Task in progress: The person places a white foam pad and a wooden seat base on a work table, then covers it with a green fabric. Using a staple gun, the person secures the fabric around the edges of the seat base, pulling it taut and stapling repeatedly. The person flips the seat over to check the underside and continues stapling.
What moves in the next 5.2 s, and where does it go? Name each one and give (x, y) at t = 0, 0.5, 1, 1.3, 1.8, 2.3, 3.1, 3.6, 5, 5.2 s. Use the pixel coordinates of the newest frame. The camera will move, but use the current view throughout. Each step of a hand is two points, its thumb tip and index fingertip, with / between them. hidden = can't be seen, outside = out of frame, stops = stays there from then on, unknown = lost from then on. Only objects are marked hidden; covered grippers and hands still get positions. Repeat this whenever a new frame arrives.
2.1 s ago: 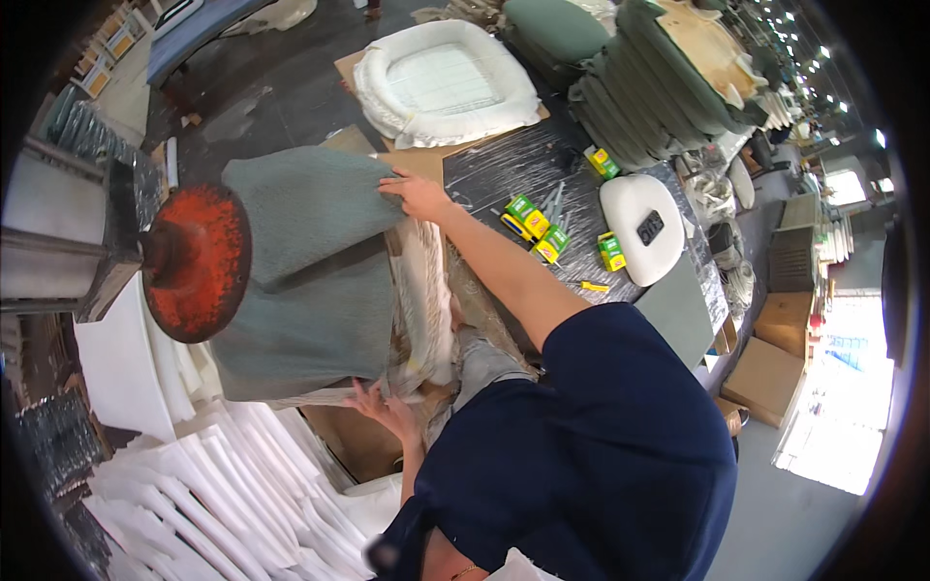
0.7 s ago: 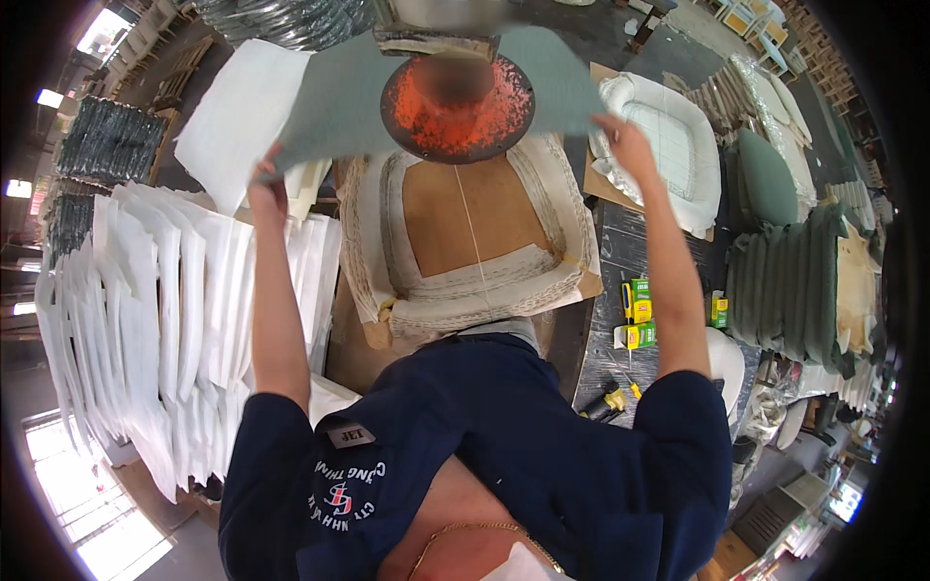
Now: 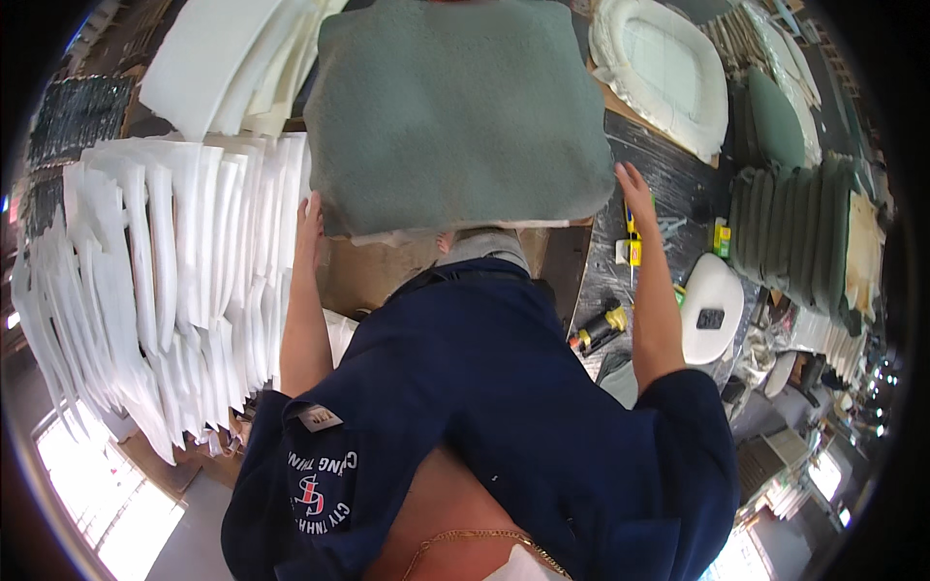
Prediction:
green fabric sheet: (458, 119) (469, 123) (466, 131) (463, 134) (438, 64) stops
wooden seat base with white foam pad: hidden hidden hidden hidden hidden hidden (321, 361) (321, 361) (296, 355) (266, 347)
left hand: (314, 195)/(309, 199) (317, 198)/(309, 224) (335, 194)/(319, 204) (328, 198)/(309, 206) (443, 239)/(444, 233) (511, 256)/(509, 248) (428, 352)/(431, 353) (440, 356)/(428, 367) (291, 423)/(275, 428) (255, 433)/(248, 443)
right hand: (617, 172)/(622, 167) (596, 177)/(600, 178) (595, 176)/(603, 180) (596, 173)/(600, 174) (564, 257)/(566, 253) (578, 313)/(574, 316) (493, 261)/(492, 257) (357, 329)/(369, 303) (227, 386)/(234, 382) (195, 346)/(199, 344)

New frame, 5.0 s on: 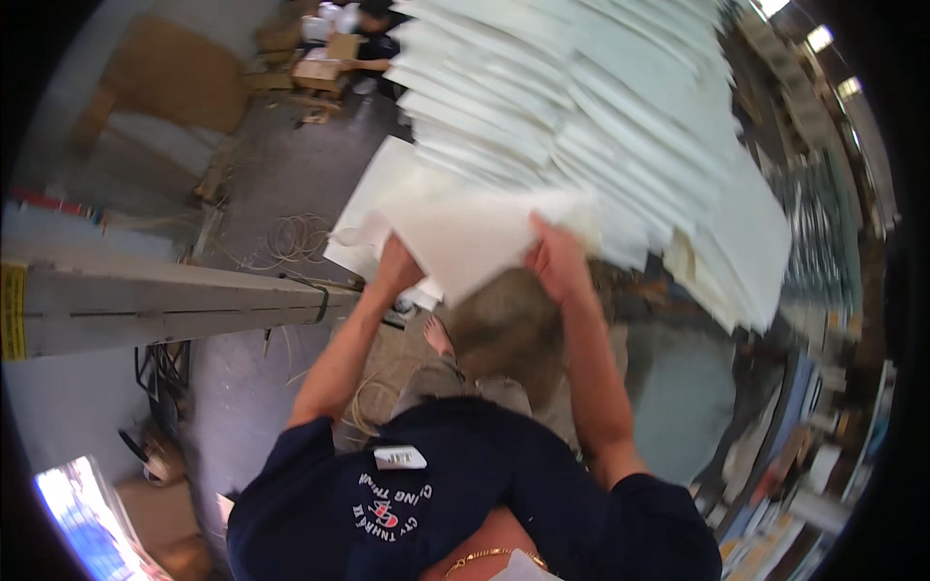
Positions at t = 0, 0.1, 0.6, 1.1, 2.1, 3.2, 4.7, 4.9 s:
wooden seat base with white foam pad: (465, 232) (495, 214) (549, 144) (636, 219) (679, 238) (618, 418) (629, 407) (633, 411)
left hand: (436, 249)/(431, 222) (467, 227)/(445, 199) (751, 153)/(717, 90) (465, 281)/(457, 251) (653, 231)/(651, 217) (641, 365)/(641, 353) (634, 360)/(624, 350) (639, 363)/(631, 353)
right hand: (534, 216)/(524, 215) (627, 247)/(612, 234) (628, 278)/(613, 258) (695, 381)/(697, 340) (676, 375)/(679, 351) (593, 499)/(593, 489) (601, 495)/(594, 486) (603, 495)/(596, 486)

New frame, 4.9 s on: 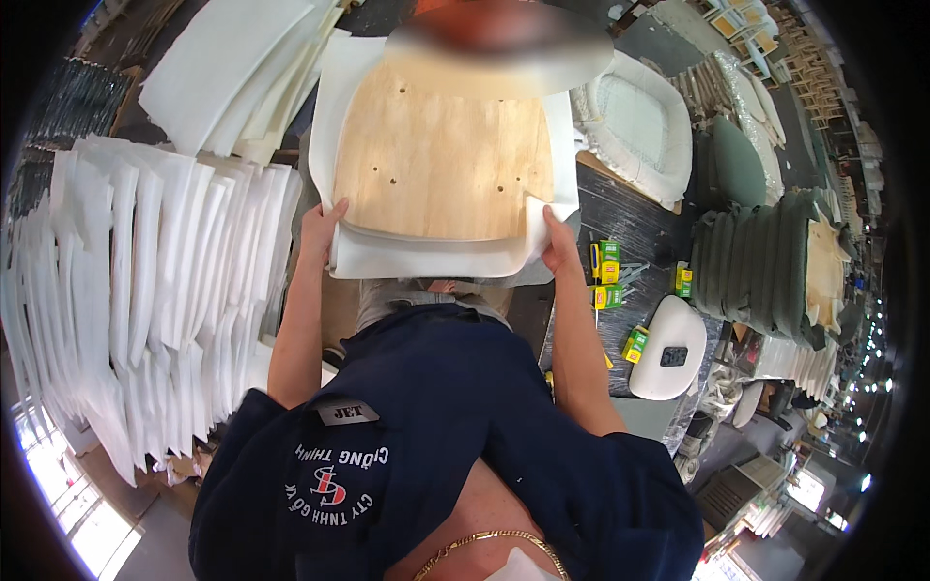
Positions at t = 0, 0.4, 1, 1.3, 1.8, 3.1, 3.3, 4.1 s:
left hand: (344, 201)/(343, 204) (344, 201)/(342, 207) (340, 135)/(305, 122) (346, 126)/(320, 120) (338, 139)/(317, 130) (336, 136)/(310, 130) (338, 136)/(312, 130) (346, 135)/(318, 130)
right hand: (544, 205)/(536, 207) (541, 211)/(536, 214) (567, 163)/(594, 166) (552, 166)/(572, 178) (544, 161)/(566, 173) (544, 163)/(567, 172) (547, 163)/(569, 172) (554, 158)/(574, 167)

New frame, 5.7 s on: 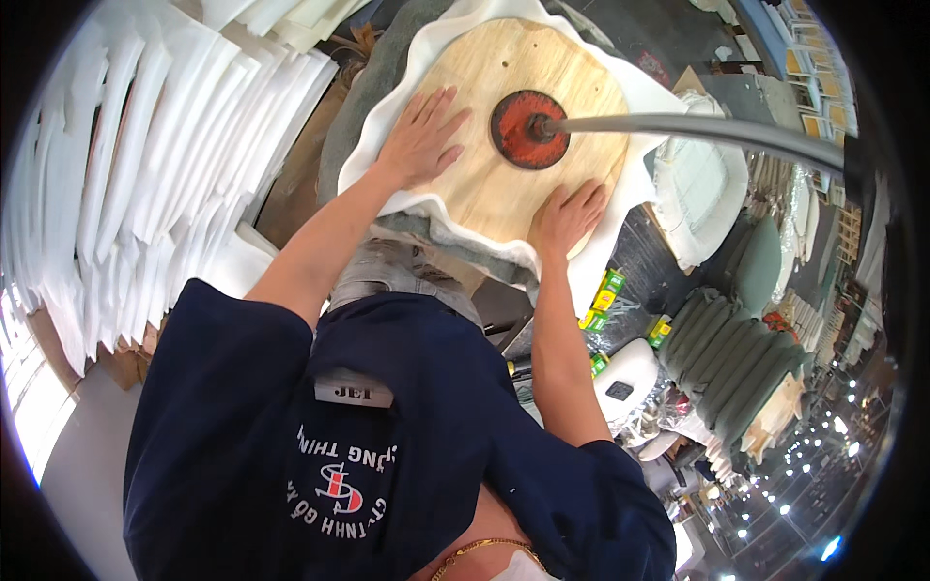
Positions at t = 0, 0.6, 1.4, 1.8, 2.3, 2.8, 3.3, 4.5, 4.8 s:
green fabric sheet: (356, 131) (356, 131) (356, 131) (356, 131) (554, 235) (513, 215) (511, 241) (575, 255) (570, 245)
wooden seat base with white foam pad: (509, 134) (516, 138) (573, 200) (554, 172) (557, 170) (554, 154) (535, 144) (533, 155) (520, 149)
yellow and black staple gun: (534, 366) (534, 366) (524, 355) (528, 375) (527, 357) (542, 321) (539, 305) (556, 290) (560, 296)
left hand: (460, 147)/(469, 109) (464, 152)/(473, 115) (552, 271)/(549, 251) (543, 228)/(549, 208) (538, 253)/(540, 252) (514, 245)/(521, 249) (512, 248)/(509, 258) (555, 251)/(545, 240) (535, 252)/(522, 248)
right hand: (562, 188)/(595, 180) (564, 197)/(592, 188) (510, 346)/(526, 366) (519, 374)/(533, 379) (514, 359)/(538, 353) (525, 327)/(553, 302) (528, 317)/(555, 284) (546, 306)/(565, 269) (559, 313)/(567, 273)

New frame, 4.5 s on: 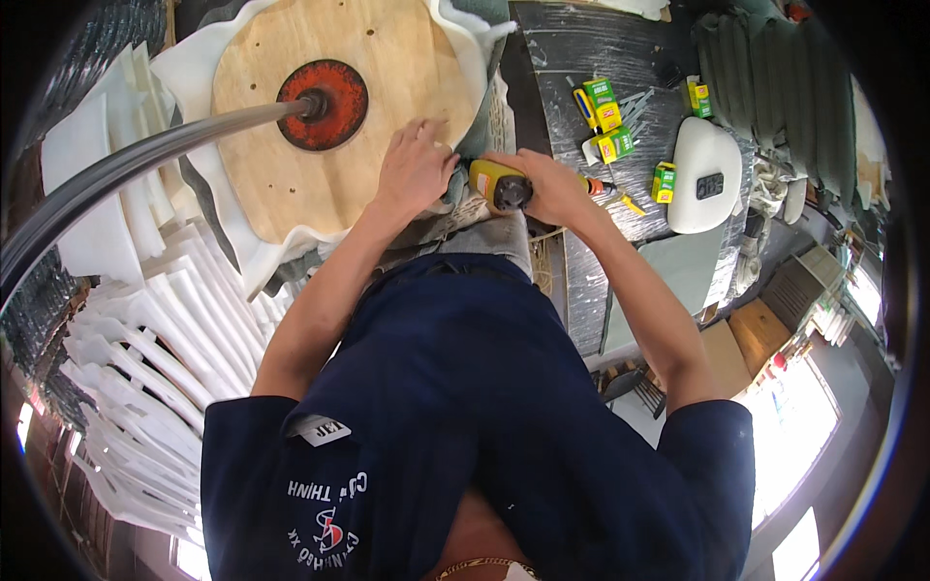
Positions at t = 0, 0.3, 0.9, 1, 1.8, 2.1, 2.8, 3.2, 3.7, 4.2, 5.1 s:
green fabric sheet: (477, 138) (472, 129) (481, 119) (477, 119) (469, 108) (465, 80) (447, 111) (460, 107) (459, 75) (448, 146) (434, 239)
wooden seat base with white foam pad: (341, 113) (341, 113) (337, 112) (333, 113) (333, 117) (334, 110) (328, 116) (330, 107) (331, 93) (324, 95) (328, 134)
yellow and black staple gun: (500, 183) (510, 185) (524, 170) (515, 164) (488, 155) (477, 137) (513, 193) (502, 197) (478, 177) (497, 159) (507, 148)
cream padded seat mold: (498, 123) (498, 123) (498, 123) (498, 123) (498, 123) (498, 123) (498, 123) (498, 123) (498, 123) (498, 123) (458, 180)
left hand: (459, 152)/(445, 151) (454, 165)/(444, 171) (464, 144)/(451, 144) (460, 145)/(447, 148) (456, 153)/(447, 163) (459, 150)/(450, 162) (435, 154)/(407, 134) (444, 141)/(443, 131) (456, 127)/(456, 114) (493, 106)/(479, 96) (425, 55)/(403, 49)
right hand: (507, 206)/(488, 156) (528, 199)/(492, 159) (551, 177)/(505, 141) (540, 173)/(495, 138) (521, 146)/(467, 131) (512, 125)/(455, 114) (505, 213)/(511, 166) (495, 216)/(509, 171) (473, 196)/(490, 152) (476, 187)/(496, 146) (467, 98)/(471, 84)

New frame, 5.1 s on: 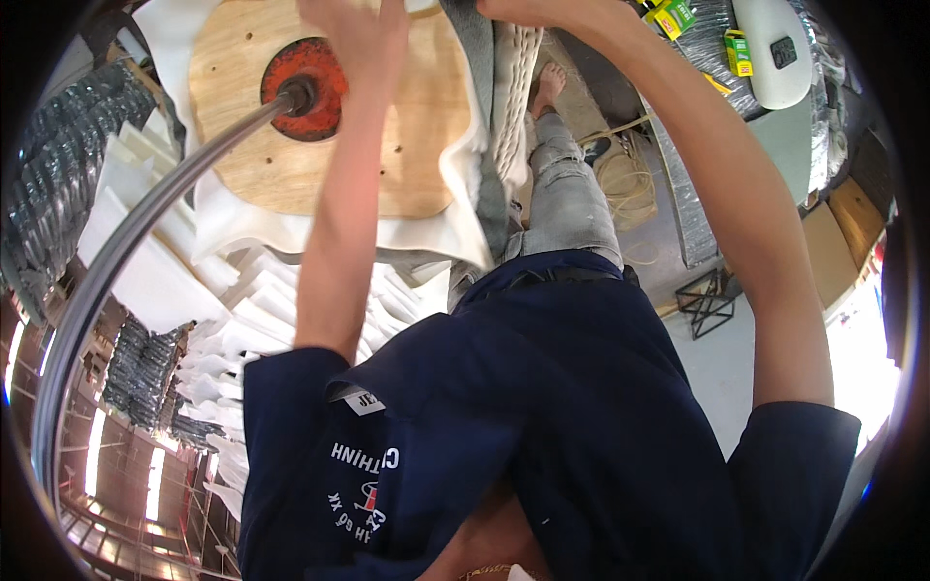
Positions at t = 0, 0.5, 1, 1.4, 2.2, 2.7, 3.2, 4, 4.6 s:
green fabric sheet: (490, 182) (490, 182) (471, 222) (478, 174) (456, 143) (483, 141) (491, 137) (486, 126) (485, 110)
wooden seat base with white foam pad: (331, 105) (332, 105) (341, 102) (338, 95) (319, 89) (327, 96) stops
yellow and black staple gun: (541, 28) (536, 8) (631, 181) (606, 196) (491, 192) (548, 176) (549, 175) (535, 157) (554, 139)
cream padded seat mold: (513, 102) (546, 100) (531, 74) stops
left hand: outside (496, 165)/(467, 132) (526, 181)/(540, 173) (447, 170)/(445, 177) (437, 147)/(440, 158) (480, 133)/(444, 124) (478, 132)/(464, 103) (476, 133)/(467, 143) (481, 125)/(472, 130)
right hand: (479, 3)/outside (528, 21)/outside (617, 199)/(626, 182) (596, 213)/(610, 177) (510, 212)/(497, 152) (553, 195)/(529, 142) (555, 194)/(525, 138) (549, 173)/(507, 128) (581, 154)/(514, 115)

